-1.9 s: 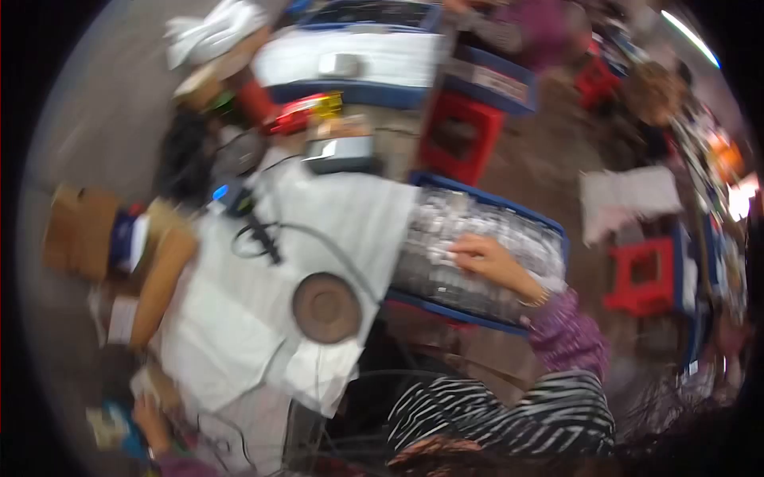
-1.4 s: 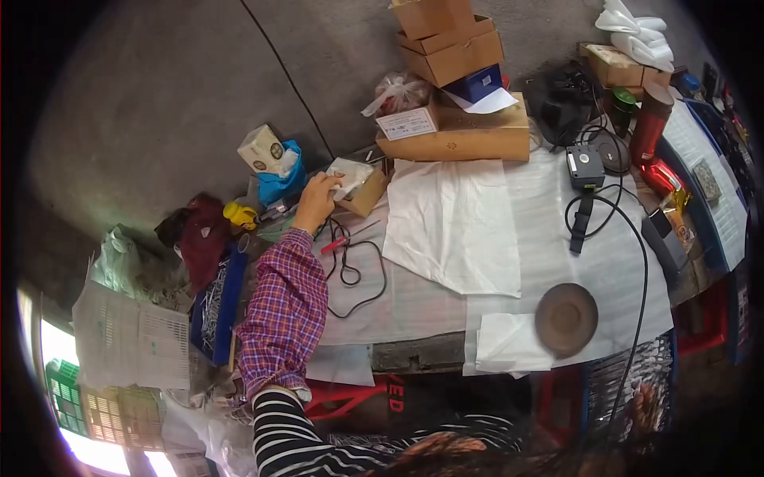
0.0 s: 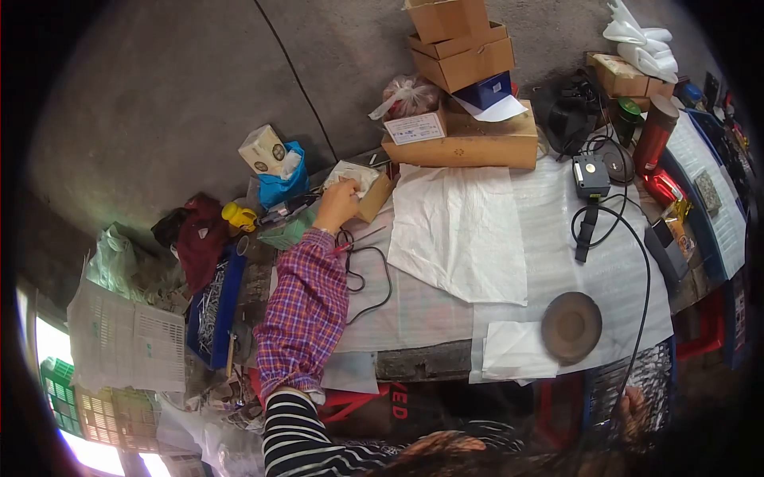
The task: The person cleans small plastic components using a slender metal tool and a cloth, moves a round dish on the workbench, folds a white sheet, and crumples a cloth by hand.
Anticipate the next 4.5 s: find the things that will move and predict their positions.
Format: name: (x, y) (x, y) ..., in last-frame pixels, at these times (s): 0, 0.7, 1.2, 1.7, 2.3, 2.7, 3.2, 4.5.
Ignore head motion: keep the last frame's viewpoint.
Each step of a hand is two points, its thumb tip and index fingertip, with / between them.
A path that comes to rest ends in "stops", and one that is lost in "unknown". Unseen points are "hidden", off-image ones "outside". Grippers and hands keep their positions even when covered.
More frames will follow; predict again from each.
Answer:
small pink-red tool: (343, 248) (350, 258) hidden hidden hidden hidden hidden (367, 180)
left hand: (353, 197)/(356, 192) (346, 262)/(351, 252) (350, 245)/(353, 239) (339, 230)/(346, 216) (334, 200)/(340, 199) (356, 205)/(357, 199) (385, 184)/(388, 174) (395, 216)/(406, 198)
right hand: (622, 399)/(620, 390) (621, 403)/(620, 392) (618, 405)/(617, 397) (615, 405)/(613, 399) (617, 403)/(613, 400) (617, 406)/(615, 400) (626, 408)/(626, 400) (659, 350)/(661, 340)

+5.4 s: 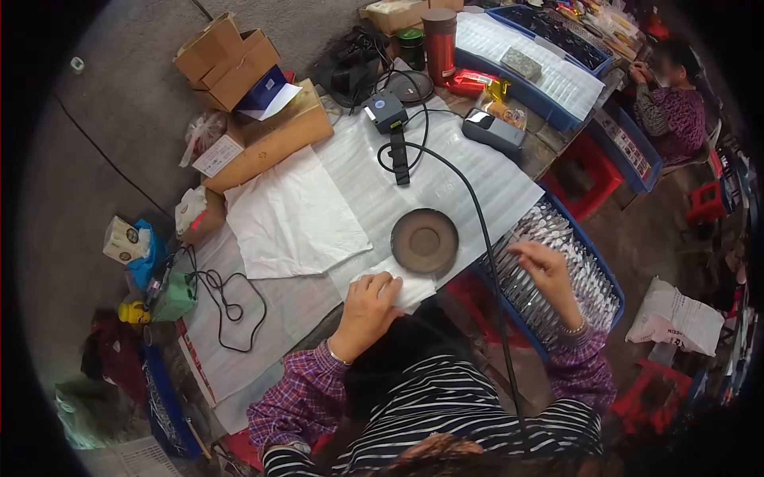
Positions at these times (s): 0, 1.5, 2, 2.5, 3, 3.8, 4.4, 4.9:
small folded white cloth: (403, 290) (410, 357) (464, 365) (481, 383) (487, 385) hidden hidden hidden
left hand: (396, 309)/(401, 283) (392, 355)/(403, 347) (438, 396)/(441, 390) (454, 443)/(462, 437) (453, 399)/(476, 386) (459, 389)/(467, 383) (442, 392)/(458, 376) (368, 367)/(375, 353)
right hand: (521, 262)/(513, 251) (412, 353)/(403, 329) (475, 356)/(459, 354) (487, 381)/(473, 379) (493, 384)/(485, 376) (471, 377)/(477, 376) (454, 374)/(443, 362) (460, 246)/(462, 219)

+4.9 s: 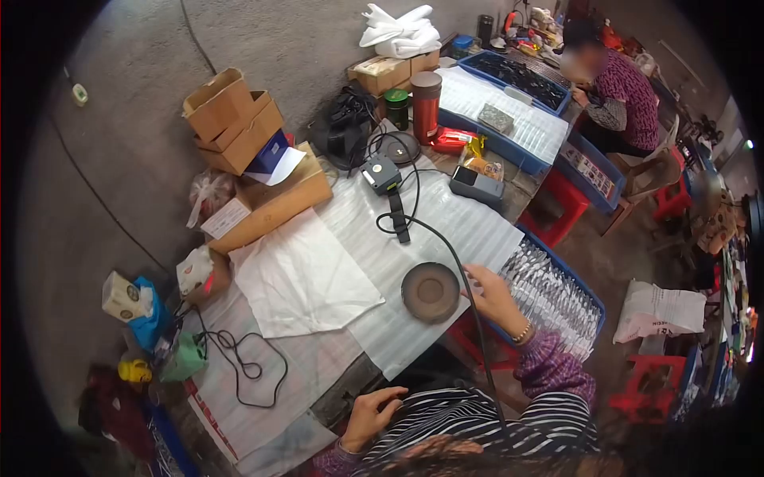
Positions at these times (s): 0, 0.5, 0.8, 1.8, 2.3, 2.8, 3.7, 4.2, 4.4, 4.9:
brown round dish: (430, 292) (440, 293) (498, 223) (456, 160) (497, 185) (498, 192) (469, 165) (428, 152) (420, 148) hidden
left hand: (398, 403)/(402, 391) (392, 391)/(395, 381) (393, 388)/(395, 378) (369, 352)/(366, 333) (429, 153)/(423, 129) (406, 160)/(406, 145) (409, 160)/(398, 123) (400, 154)/(391, 117) (402, 158)/(397, 119) (410, 169)/(405, 128)
right hand: (464, 290)/(462, 268) (456, 283)/(453, 267) (519, 221)/(519, 209) (475, 153)/(474, 148) (519, 179)/(515, 170) (520, 185)/(515, 177) (491, 157)/(488, 152) (437, 146)/(443, 142) (425, 143)/(430, 140) (423, 153)/(422, 145)

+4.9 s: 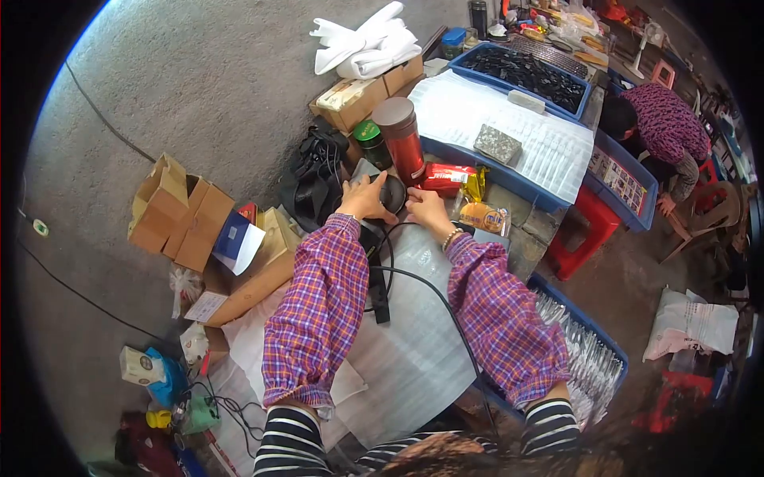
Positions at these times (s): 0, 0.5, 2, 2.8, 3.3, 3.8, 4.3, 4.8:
large white cloth sheet: (347, 382) (347, 382) (282, 350) (314, 357) (326, 372) (319, 370) (320, 389) (328, 384)
left hand: (392, 226)/(383, 171) (331, 258)/(336, 237) (273, 412)/(273, 404) (303, 276)/(304, 262) (298, 286)/(301, 276) (311, 447)/(304, 427) (286, 452)/(284, 442) (261, 395)/(263, 389)
right hand: (407, 203)/(406, 190) (504, 289)/(495, 288) (324, 394)/(307, 390) (332, 400)/(309, 390) (362, 421)/(337, 412) (371, 432)/(345, 425) (363, 446)/(348, 437) (343, 372)/(345, 361)

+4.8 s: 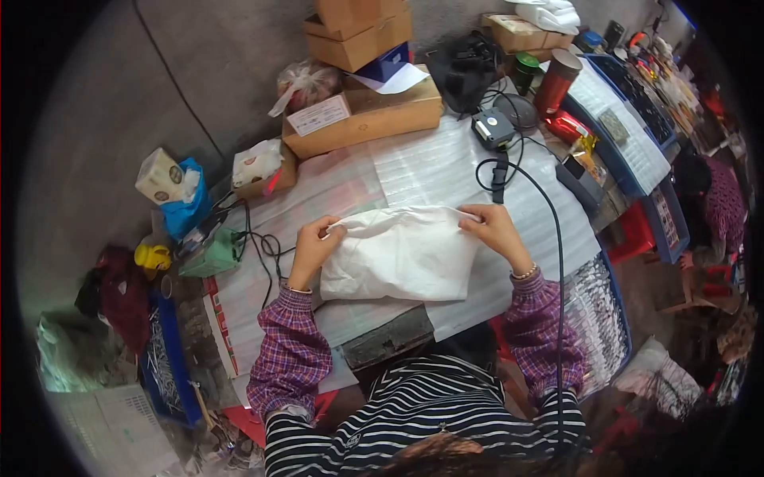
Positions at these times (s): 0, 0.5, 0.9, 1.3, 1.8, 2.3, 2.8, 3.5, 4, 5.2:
large white cloth sheet: (400, 253) (401, 251) (401, 251) (400, 254) (406, 256) (399, 265) (411, 305) (407, 326) (397, 324) (395, 304)
left hand: (342, 231)/(345, 226) (372, 292)/(371, 250) (385, 304)/(388, 261) (379, 300)/(387, 264) (366, 265)/(372, 245) (360, 264)/(384, 252) (366, 286)/(386, 274) (382, 326)/(395, 306) (394, 308)/(386, 282) (385, 328)/(380, 291)
right hand: (460, 229)/(461, 221) (411, 296)/(414, 256) (412, 298)/(415, 258) (413, 296)/(414, 258) (408, 290)/(409, 250) (401, 312)/(394, 279) (439, 295)/(434, 280) (427, 300)/(421, 292) (402, 328)/(386, 291) (408, 304)/(403, 286)

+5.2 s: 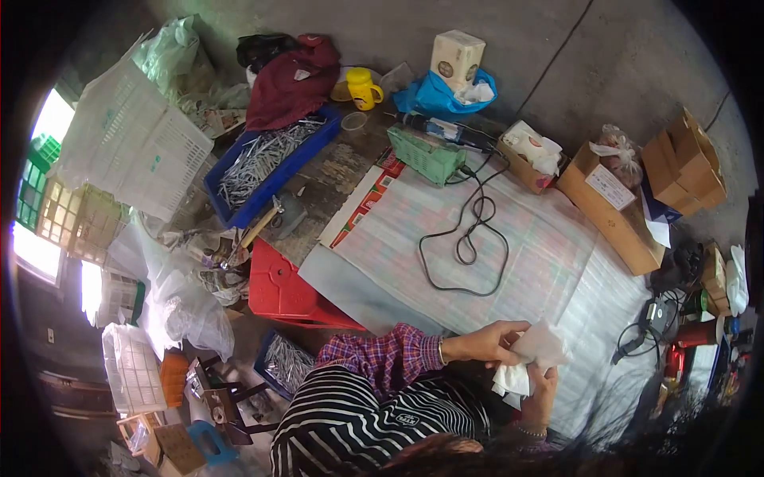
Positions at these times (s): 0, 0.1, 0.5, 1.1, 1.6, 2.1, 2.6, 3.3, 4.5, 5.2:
large white cloth sheet: (530, 355) (527, 365) (519, 364) (531, 365) (518, 349) (492, 314) (490, 312) (503, 327) (500, 331) (502, 334)
left hand: (516, 365)/(535, 338) (516, 362)/(535, 346) (500, 351)/(525, 359) (519, 379)/(536, 348) (502, 353)/(515, 332) (479, 321)/(487, 298) (477, 321)/(484, 297) (492, 335)/(498, 311) stops
right hand: (534, 364)/(538, 348) (533, 362)/(533, 347) (542, 363)/(530, 349) (533, 371)/(543, 356) (536, 375)/(543, 362) (548, 314)/(549, 312) (553, 319)/(549, 318) (562, 367)/(560, 361) (539, 436)/(535, 431) (534, 450)/(533, 446)

